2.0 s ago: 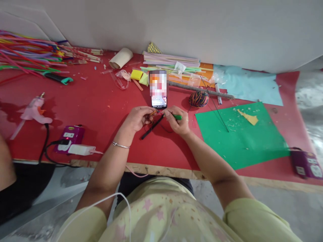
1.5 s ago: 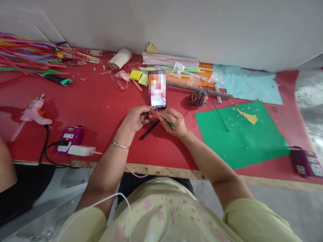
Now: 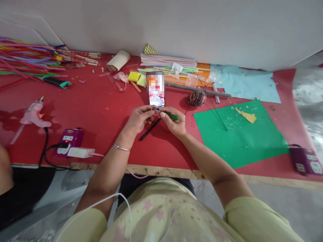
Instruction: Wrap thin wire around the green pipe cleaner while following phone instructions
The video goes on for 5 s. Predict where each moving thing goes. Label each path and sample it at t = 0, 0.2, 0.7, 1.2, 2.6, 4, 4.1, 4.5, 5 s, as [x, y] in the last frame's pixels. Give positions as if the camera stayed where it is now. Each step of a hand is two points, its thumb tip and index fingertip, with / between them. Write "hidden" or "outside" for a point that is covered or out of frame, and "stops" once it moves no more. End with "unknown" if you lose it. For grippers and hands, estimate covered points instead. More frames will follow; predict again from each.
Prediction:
green-handled hook tool: [171, 116] [171, 115] [171, 115] [167, 117] [157, 120] [165, 120] [165, 120] [166, 121] [169, 120]
thin multicolored yarn strand: [153, 112] [155, 110] [154, 111] [151, 110] [144, 113] [150, 112] [150, 112] [152, 112] [153, 112]
left hand: [156, 112]/[157, 108] [157, 111]/[157, 105] [157, 108]/[155, 103] [155, 108]/[153, 102] [149, 107]/[147, 101] [152, 110]/[153, 108] [152, 110]/[153, 108] [153, 109]/[154, 109] [155, 111]/[155, 110]
right hand: [161, 114]/[158, 110] [162, 113]/[160, 109] [161, 113]/[159, 109] [157, 114]/[153, 110] [149, 114]/[145, 111] [156, 118]/[152, 115] [156, 118]/[152, 115] [156, 118]/[152, 115] [159, 117]/[155, 115]

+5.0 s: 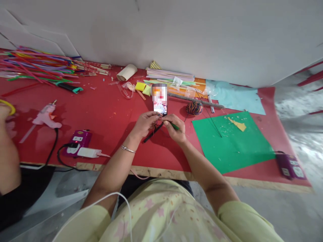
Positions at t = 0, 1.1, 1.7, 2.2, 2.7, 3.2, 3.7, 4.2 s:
green-handled hook tool: [173, 125] [161, 115] [164, 116] [162, 114] [165, 118] [170, 119] [169, 119] [170, 121]
thin multicolored yarn strand: [159, 118] [152, 121] [153, 118] [154, 121] [154, 118] [158, 116] stops
left hand: [161, 116]/[160, 116] [152, 108]/[152, 109] [153, 108]/[153, 109] [151, 107]/[152, 108] [155, 109]/[156, 111] [160, 115]/[159, 112] [160, 115]/[158, 111] [161, 115]/[158, 114]
right hand: [164, 122]/[161, 120] [153, 126]/[152, 119] [161, 121]/[160, 120] [155, 128]/[152, 129] [157, 124]/[159, 113] [166, 117]/[162, 113] [165, 117]/[162, 113] [166, 120]/[161, 114]

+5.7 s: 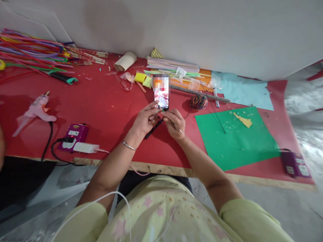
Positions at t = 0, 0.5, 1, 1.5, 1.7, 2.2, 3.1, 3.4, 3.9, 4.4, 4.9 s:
green-handled hook tool: [171, 121] [174, 119] [178, 121] [178, 121] [177, 121] [176, 123] [171, 114] [164, 102] [165, 113] [172, 111] [171, 108]
thin multicolored yarn strand: [159, 114] [156, 114] [159, 112] [159, 112] [160, 112] [158, 112] [151, 110] [144, 103] [147, 104] [149, 107] [150, 109]
left hand: [160, 111]/[158, 103] [157, 114]/[158, 104] [160, 114]/[161, 105] [161, 112]/[161, 105] [161, 112]/[160, 106] [161, 112]/[160, 106] [153, 107]/[153, 102] [144, 102]/[142, 97] [147, 103]/[146, 98] [148, 107]/[149, 102] [149, 108]/[151, 103]
right hand: [164, 119]/[161, 114] [167, 119]/[164, 112] [171, 121]/[167, 115] [170, 121]/[167, 115] [170, 122]/[166, 115] [169, 122]/[166, 115] [165, 114]/[160, 108] [158, 101]/[152, 99] [159, 114]/[155, 107] [165, 111]/[160, 108] [169, 106]/[163, 107]

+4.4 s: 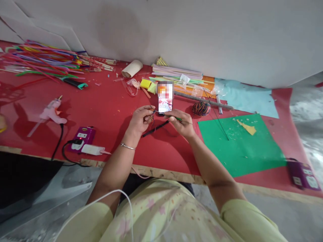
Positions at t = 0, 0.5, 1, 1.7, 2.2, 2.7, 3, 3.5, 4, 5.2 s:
green-handled hook tool: [176, 118] [175, 115] [162, 101] [173, 114] [173, 114] [173, 114] [173, 115] [174, 116] [170, 118] [165, 117]
thin multicolored yarn strand: [154, 113] [155, 115] [148, 108] [158, 116] [159, 116] [159, 116] [158, 116] [157, 113] [155, 112] [153, 111]
left hand: [153, 113]/[154, 108] [154, 114]/[156, 109] [147, 108]/[146, 103] [158, 116]/[158, 111] [159, 116]/[159, 111] [158, 116]/[159, 111] [159, 115]/[160, 111] [159, 113]/[159, 106] [157, 111]/[155, 106] [157, 109]/[154, 104]
right hand: [169, 118]/[164, 114] [173, 113]/[166, 113] [163, 93]/[159, 102] [178, 106]/[170, 111] [179, 107]/[171, 112] [178, 107]/[170, 112] [178, 108]/[170, 112] [172, 112]/[167, 112] [162, 116]/[159, 113] [161, 120]/[158, 113]

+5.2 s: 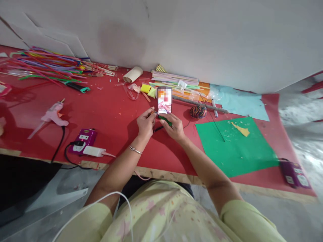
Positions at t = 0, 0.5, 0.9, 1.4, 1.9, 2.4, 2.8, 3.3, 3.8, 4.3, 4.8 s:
green-handled hook tool: [166, 120] [165, 117] [160, 109] [168, 115] [167, 107] [167, 113] [177, 122] [180, 130] [176, 137] [178, 139] [182, 137]
thin multicolored yarn strand: [154, 114] [151, 113] [148, 109] [155, 113] [153, 107] [156, 111] [162, 117] [164, 121] [164, 121] [166, 124] [167, 124]
left hand: [157, 112]/[155, 108] [152, 110]/[150, 107] [151, 108]/[147, 106] [157, 112]/[153, 108] [155, 105]/[151, 102] [158, 111]/[155, 107] [161, 112]/[158, 107] [166, 117]/[163, 112] unknown
right hand: [161, 122]/[158, 115] [157, 116]/[155, 113] [158, 106]/[156, 107] [164, 113]/[163, 113] [164, 104]/[163, 105] [168, 112]/[167, 113] [171, 117]/[168, 116] [174, 127]/[170, 122] [170, 132]/[165, 126] [171, 135]/[168, 128] [174, 138]/[171, 133]

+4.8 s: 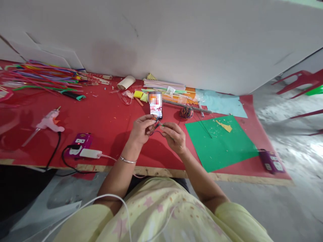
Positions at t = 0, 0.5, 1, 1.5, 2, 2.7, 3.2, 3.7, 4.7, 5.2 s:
green-handled hook tool: [170, 132] [171, 134] [170, 133] [174, 137] [175, 138] [173, 137] [173, 129] [179, 126] [181, 131] [181, 131]
left hand: [156, 122]/[155, 118] [159, 121]/[157, 114] [160, 121]/[159, 117] [158, 125]/[159, 122] [159, 126]/[159, 123] [162, 122]/[160, 117] [162, 120]/[161, 117] [161, 124]/[162, 120] stops
right hand: [163, 134]/[160, 128] [164, 132]/[161, 125] [164, 132]/[161, 127] [167, 137]/[164, 132] [169, 139]/[165, 134] [168, 135]/[164, 129] [171, 126]/[168, 120] [173, 126]/[172, 124] [174, 130]/[173, 126] [173, 132]/[171, 127]

